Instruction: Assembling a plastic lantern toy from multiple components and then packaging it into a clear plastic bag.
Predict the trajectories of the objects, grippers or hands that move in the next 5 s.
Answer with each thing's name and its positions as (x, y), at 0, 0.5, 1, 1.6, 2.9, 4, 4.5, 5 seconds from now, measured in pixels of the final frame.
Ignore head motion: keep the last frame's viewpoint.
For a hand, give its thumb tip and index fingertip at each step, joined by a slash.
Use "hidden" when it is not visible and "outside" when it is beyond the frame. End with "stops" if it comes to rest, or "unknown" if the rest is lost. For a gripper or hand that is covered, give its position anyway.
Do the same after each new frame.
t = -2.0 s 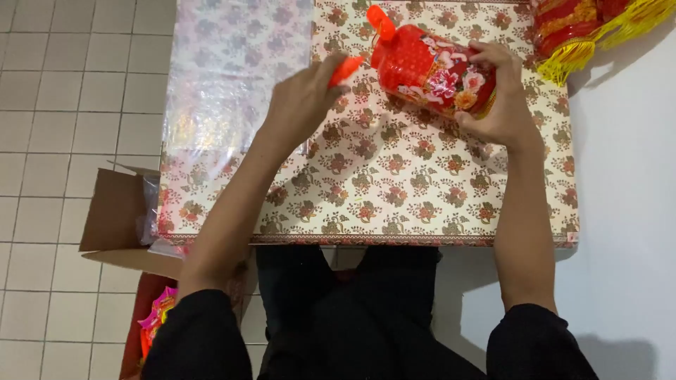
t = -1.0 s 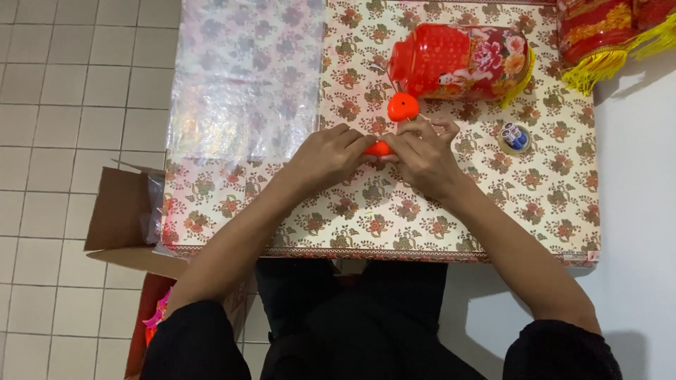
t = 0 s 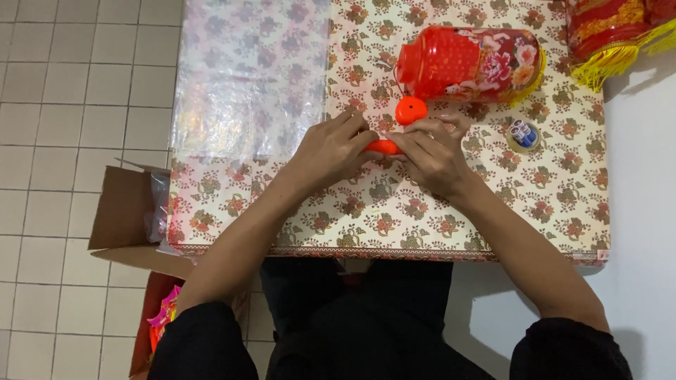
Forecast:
orange handle tube: (372, 146) (373, 148) (376, 143) (378, 142) (377, 145) (372, 150) (365, 133) (371, 141)
left hand: (379, 155)/(374, 139) (376, 158)/(378, 139) (380, 154)/(385, 134) (379, 151)/(380, 137) (382, 152)/(379, 137) (383, 161)/(376, 145) (374, 144)/(376, 125) (389, 151)/(383, 132)
right hand: (385, 155)/(387, 136) (389, 153)/(392, 135) (392, 153)/(393, 132) (393, 151)/(394, 133) (396, 148)/(397, 136) (396, 149)/(395, 148) (390, 153)/(397, 135) (488, 131)/(533, 127)

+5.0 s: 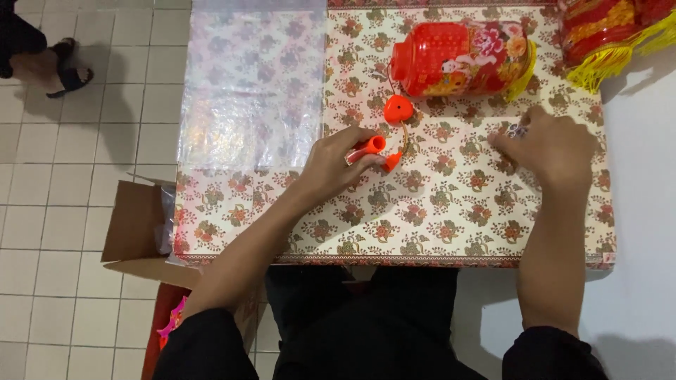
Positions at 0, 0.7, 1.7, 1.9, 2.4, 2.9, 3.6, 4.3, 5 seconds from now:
orange handle tube: (365, 149) (365, 148) (378, 156) (379, 158) (381, 159) (384, 165) (380, 152) (367, 162) (370, 166)
blue and white battery: (514, 131) hidden (399, 157) (399, 159) hidden hidden hidden hidden hidden
blue and white battery: (522, 132) (515, 129) (402, 170) (402, 169) (426, 156) (407, 161) hidden hidden hidden
left hand: (383, 158)/(378, 140) (377, 153)/(379, 135) (381, 165)/(388, 146) (383, 167)/(388, 148) (384, 169)/(391, 150) (387, 176)/(394, 158) (375, 154)/(390, 138) (384, 170)/(382, 158) (381, 178)/(383, 159)
right hand: (483, 135)/(529, 130) (519, 115)/(534, 122) (402, 168)/(392, 141) (397, 171)/(391, 139) (419, 166)/(447, 152) (394, 178)/(404, 173) (402, 160)/(398, 146) (395, 162)/(395, 156) (388, 172)/(391, 157)

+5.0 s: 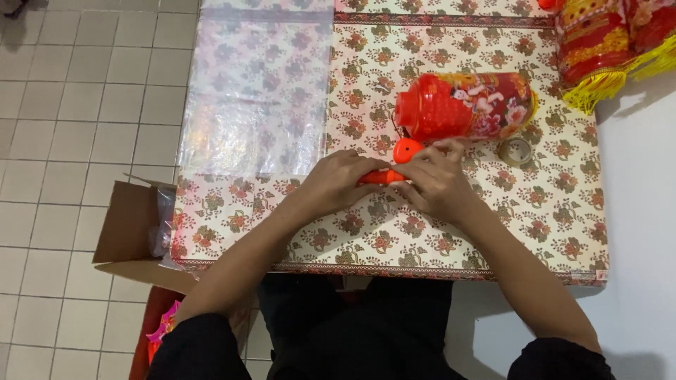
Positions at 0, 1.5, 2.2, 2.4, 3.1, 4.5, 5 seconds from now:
red floral plastic lantern: (465, 107) (465, 107) (465, 107) (465, 107) (465, 107) (465, 107) (471, 91)
orange handle tube: (372, 177) (380, 166) (382, 166) (374, 166) (375, 171) (384, 161) (376, 157)
orange cone-shaped handle cap: (395, 176) (404, 166) (403, 162) (404, 163) (403, 171) (415, 155) (405, 143)
left hand: (383, 190)/(386, 171) (382, 179)/(384, 156) (380, 168)/(371, 167) (382, 177)/(374, 162) (382, 186)/(374, 163) (387, 173)/(381, 162) (385, 169)/(379, 152)
right hand: (390, 184)/(393, 169) (397, 170)/(401, 162) (396, 172)/(399, 155) (397, 171)/(402, 155) (397, 171)/(401, 168) (439, 159)/(427, 128) (468, 121)/(473, 81)

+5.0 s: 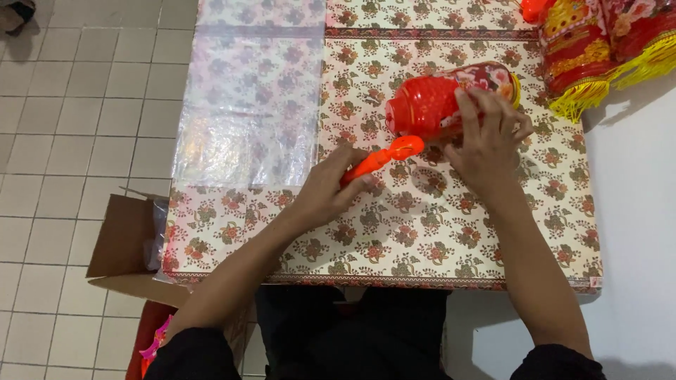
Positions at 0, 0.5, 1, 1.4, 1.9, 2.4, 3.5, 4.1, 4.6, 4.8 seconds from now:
red floral plastic lantern: (452, 102) (464, 96) (465, 111) (451, 115) (448, 115) (469, 98) (469, 119) stops
orange handle tube: (365, 167) (346, 148) (336, 144) (334, 143) (334, 138) (347, 154) (368, 182) stops
orange cone-shaped handle cap: (393, 153) (356, 123) (344, 121) (341, 127) (340, 122) (365, 140) (387, 179) stops
left hand: (374, 179)/(369, 162) (351, 158)/(353, 128) (338, 151)/(352, 134) (332, 150)/(351, 140) (334, 145)/(352, 128) (352, 159)/(353, 136) (368, 192)/(373, 175) (374, 192)/(371, 178) (376, 192)/(371, 172) (375, 189)/(371, 170)
right hand: (456, 131)/(458, 92) (445, 136)/(510, 86) (461, 157)/(510, 97) (453, 162)/(499, 99) (439, 162)/(495, 99) (435, 128)/(488, 89) (380, 190)/(381, 167) (384, 188)/(387, 171) stops

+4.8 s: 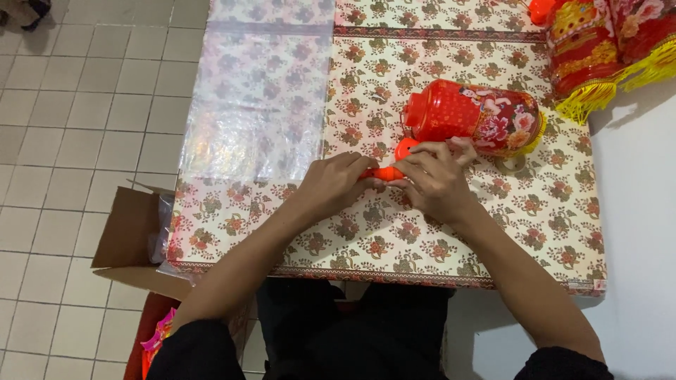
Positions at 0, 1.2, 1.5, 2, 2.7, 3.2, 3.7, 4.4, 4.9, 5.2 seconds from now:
blue and white battery: hidden hidden hidden hidden hidden hidden hidden (387, 171) (399, 171) (527, 128)
left hand: (380, 184)/(376, 165) (380, 187)/(379, 162) (375, 186)/(374, 168) (379, 180)/(379, 162) (385, 198)/(382, 167) (379, 183)/(373, 176) stops
right hand: (386, 181)/(391, 164) (391, 180)/(395, 164) (386, 181)/(393, 165) (395, 177)/(397, 165) (393, 181)/(395, 168) (394, 177)/(394, 166) (396, 177)/(395, 168) (391, 179)/(389, 161) (412, 174)/(409, 164) (546, 121)/(548, 117)

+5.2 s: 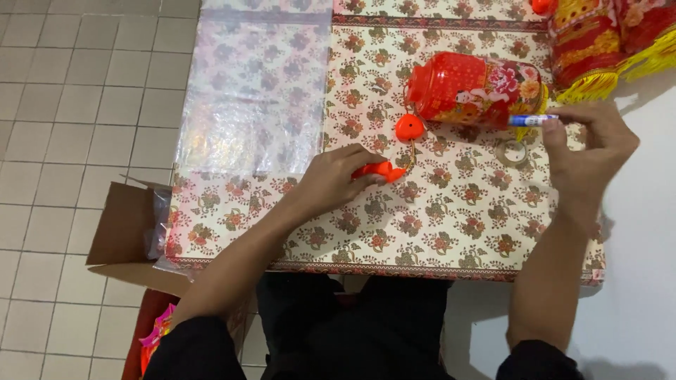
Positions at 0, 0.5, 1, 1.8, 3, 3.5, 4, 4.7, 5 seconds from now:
orange handle tube: (373, 169) (370, 167) (369, 159) (359, 150) (370, 151) (338, 133) (336, 134) (364, 178) (375, 176)
blue and white battery: hidden hidden hidden hidden (409, 152) (521, 142) (511, 150) stops
blue and white battery: (531, 120) (523, 139) (516, 153) stops
left hand: (382, 178)/(384, 161) (378, 175)/(380, 159) (375, 169)/(384, 153) (379, 171)/(384, 173) (369, 157)/(366, 143) (328, 140)/(339, 115) (334, 117)/(355, 121) (362, 188)/(359, 179) (374, 183)/(373, 177)
right hand: (551, 113)/(553, 109) (503, 155)/(520, 152) (433, 148)/(421, 161) (394, 166)/(379, 167) (420, 152)/(402, 139) (510, 143)/(512, 143) (487, 158)/(500, 135) (389, 187)/(386, 168) (393, 180)/(392, 170)

